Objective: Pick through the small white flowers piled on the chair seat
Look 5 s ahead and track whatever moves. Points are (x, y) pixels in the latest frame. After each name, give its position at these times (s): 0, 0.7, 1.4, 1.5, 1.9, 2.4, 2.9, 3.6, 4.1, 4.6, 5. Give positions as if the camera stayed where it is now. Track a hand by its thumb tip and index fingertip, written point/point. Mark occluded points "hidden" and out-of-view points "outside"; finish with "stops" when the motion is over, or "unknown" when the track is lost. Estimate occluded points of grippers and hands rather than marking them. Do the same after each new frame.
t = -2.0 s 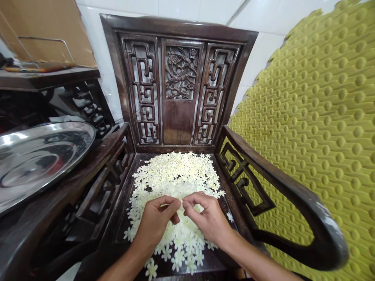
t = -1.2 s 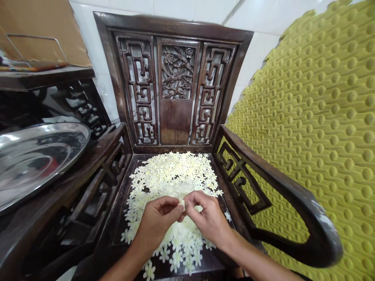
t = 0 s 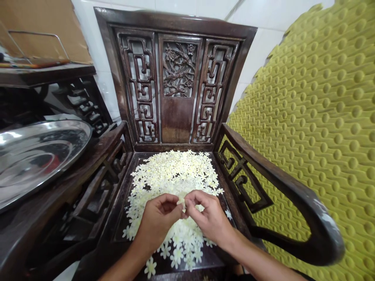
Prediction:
left hand: (186, 204)/(181, 206) (186, 204)/(183, 205) (185, 200)/(182, 206) (182, 198)/(179, 203) (181, 198)/(179, 202) (184, 202)/(183, 205) stops
right hand: (187, 202)/(186, 210) (187, 201)/(188, 210) (188, 201)/(186, 209) (189, 198)/(189, 206) (184, 199)/(183, 198) (189, 201)/(185, 207) (186, 197)/(183, 203) (186, 198)/(183, 205) (186, 199)/(184, 200) (188, 200)/(185, 207) (188, 201)/(184, 208)

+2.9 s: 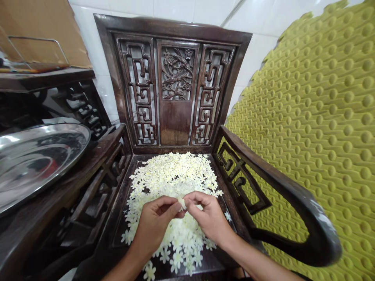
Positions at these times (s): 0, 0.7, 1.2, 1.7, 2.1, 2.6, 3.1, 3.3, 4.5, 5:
left hand: (183, 203)/(182, 206) (182, 203)/(181, 207) (179, 203)/(178, 206) (182, 204)/(182, 207) (181, 204)/(181, 208) (175, 199)/(174, 204) (181, 203)/(182, 209) (180, 201)/(180, 205) stops
right hand: (185, 200)/(182, 206) (185, 201)/(182, 208) (185, 202)/(183, 203) (187, 203)/(184, 210) (187, 204)/(183, 211) (191, 196)/(188, 195) (187, 204)/(185, 212) (189, 199)/(187, 207) (186, 202)/(185, 206) (186, 203)/(184, 206)

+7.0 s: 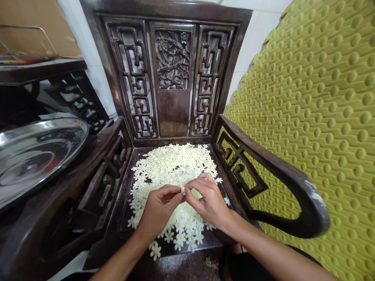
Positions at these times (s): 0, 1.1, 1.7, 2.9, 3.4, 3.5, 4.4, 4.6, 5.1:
left hand: (185, 194)/(186, 194) (183, 191)/(183, 192) (179, 189)/(177, 191) (179, 188)/(177, 190) (184, 191)/(184, 193) (184, 191)/(184, 193) (182, 189)/(181, 191) (181, 191)/(180, 194) (176, 188)/(175, 191)
right hand: (188, 190)/(186, 195) (189, 188)/(187, 195) (191, 184)/(191, 190) (188, 183)/(188, 185) (187, 189)/(185, 194) (188, 188)/(185, 194) (187, 186)/(185, 194) (185, 189)/(184, 196) (187, 184)/(187, 183)

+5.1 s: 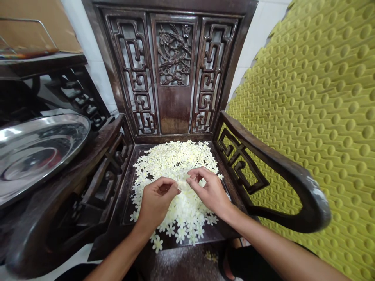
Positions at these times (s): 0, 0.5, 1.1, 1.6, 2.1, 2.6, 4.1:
left hand: (178, 184)/(177, 187) (185, 187)/(185, 189) (181, 185)/(181, 187) (182, 185)/(182, 187) (180, 183)/(179, 186) (182, 185)/(180, 186) (168, 180)/(170, 179)
right hand: (189, 179)/(188, 179) (189, 185)/(188, 190) (186, 182)/(185, 184) (186, 185)/(184, 187) (189, 177)/(188, 179) (187, 182)/(188, 187) (184, 160)/(184, 163)

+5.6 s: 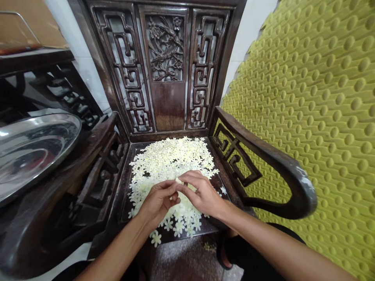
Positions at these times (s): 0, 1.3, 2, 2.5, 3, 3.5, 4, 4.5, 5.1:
left hand: (180, 186)/(177, 185) (179, 182)/(174, 170) (180, 181)/(178, 177) (179, 183)/(179, 185) (182, 184)/(181, 186) (182, 179)/(185, 186) (182, 179)/(179, 179) (181, 178)/(179, 178) (183, 182)/(181, 185)
right hand: (178, 187)/(177, 186) (185, 186)/(177, 179) (183, 187)/(185, 188) (181, 187)/(181, 188) (182, 188)/(181, 188) (182, 182)/(188, 191) (187, 170)/(188, 183) (186, 170)/(183, 184) (182, 179)/(185, 184)

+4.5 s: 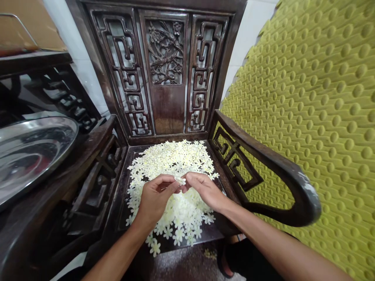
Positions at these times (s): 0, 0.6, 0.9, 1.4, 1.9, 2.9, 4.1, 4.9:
left hand: (180, 184)/(179, 185) (183, 188)/(181, 192) (187, 190)/(185, 194) (182, 185)/(179, 185) (179, 181)/(180, 182) (187, 187)/(186, 188) (185, 184)/(184, 187) (183, 182)/(182, 182)
right hand: (186, 176)/(183, 190) (182, 185)/(184, 190) (185, 182)/(189, 192) (182, 182)/(181, 180) (186, 178)/(181, 181) (186, 180)/(187, 188) (186, 180)/(186, 185) (186, 181)/(185, 185)

